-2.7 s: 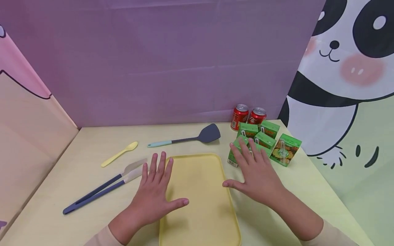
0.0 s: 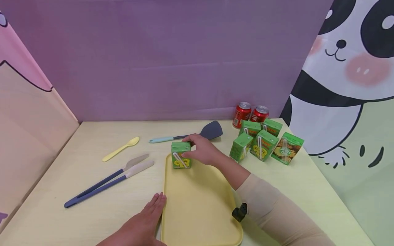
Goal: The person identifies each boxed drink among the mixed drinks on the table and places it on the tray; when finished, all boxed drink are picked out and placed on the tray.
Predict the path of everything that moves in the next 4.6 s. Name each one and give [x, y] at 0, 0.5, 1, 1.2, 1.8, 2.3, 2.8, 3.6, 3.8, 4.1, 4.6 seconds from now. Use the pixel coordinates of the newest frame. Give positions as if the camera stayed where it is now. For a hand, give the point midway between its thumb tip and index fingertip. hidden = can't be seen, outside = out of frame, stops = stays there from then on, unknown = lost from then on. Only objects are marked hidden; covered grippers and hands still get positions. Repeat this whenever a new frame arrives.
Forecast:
green chrysanthemum tea carton: [241, 147] [241, 147] [241, 147] [241, 147] [242, 150] [232, 145] [215, 152] stops
right hand: [191, 148] [199, 140] [240, 131] [247, 137] [247, 143] [237, 139] [221, 146] [227, 137] [243, 129] [264, 126] [268, 136]

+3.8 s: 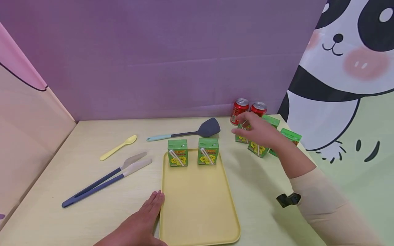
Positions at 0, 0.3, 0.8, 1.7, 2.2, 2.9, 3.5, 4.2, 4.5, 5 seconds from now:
green chrysanthemum tea carton: [259, 146] [259, 146] [261, 142] [254, 144] [237, 156] [199, 170] [177, 178] stops
right hand: [240, 126] [261, 123] [266, 133] [259, 136] [244, 147] [207, 162] [184, 169] [191, 161] [217, 133] [250, 118]

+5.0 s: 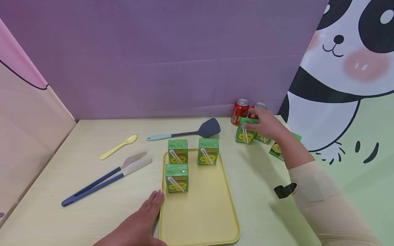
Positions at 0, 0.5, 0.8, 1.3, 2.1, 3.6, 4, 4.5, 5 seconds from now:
green chrysanthemum tea carton: [246, 131] [246, 131] [247, 132] [245, 137] [222, 168] [213, 174] stops
green and brown drink carton: [283, 148] [283, 148] [283, 148] [283, 148] [283, 148] [283, 148] [286, 146] [284, 146] [274, 149]
right hand: [250, 119] [253, 124] [254, 125] [252, 129] [229, 160] [290, 126] [295, 137] [294, 138] [282, 139]

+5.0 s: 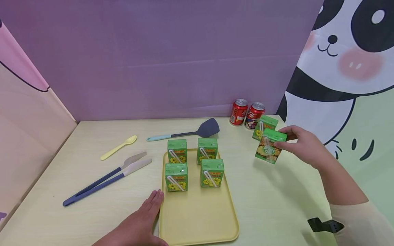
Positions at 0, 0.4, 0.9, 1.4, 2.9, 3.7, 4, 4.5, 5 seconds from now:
green and brown drink carton: [271, 146] [254, 166] [221, 195] [187, 206] [179, 209] stops
green chrysanthemum tea carton: [264, 127] [264, 127] [264, 127] [264, 127] [264, 127] [265, 129] [265, 129] [265, 129] [259, 136]
right hand: [280, 138] [263, 157] [231, 185] [199, 199] [263, 120] [276, 122] [276, 124] [276, 124] [271, 129]

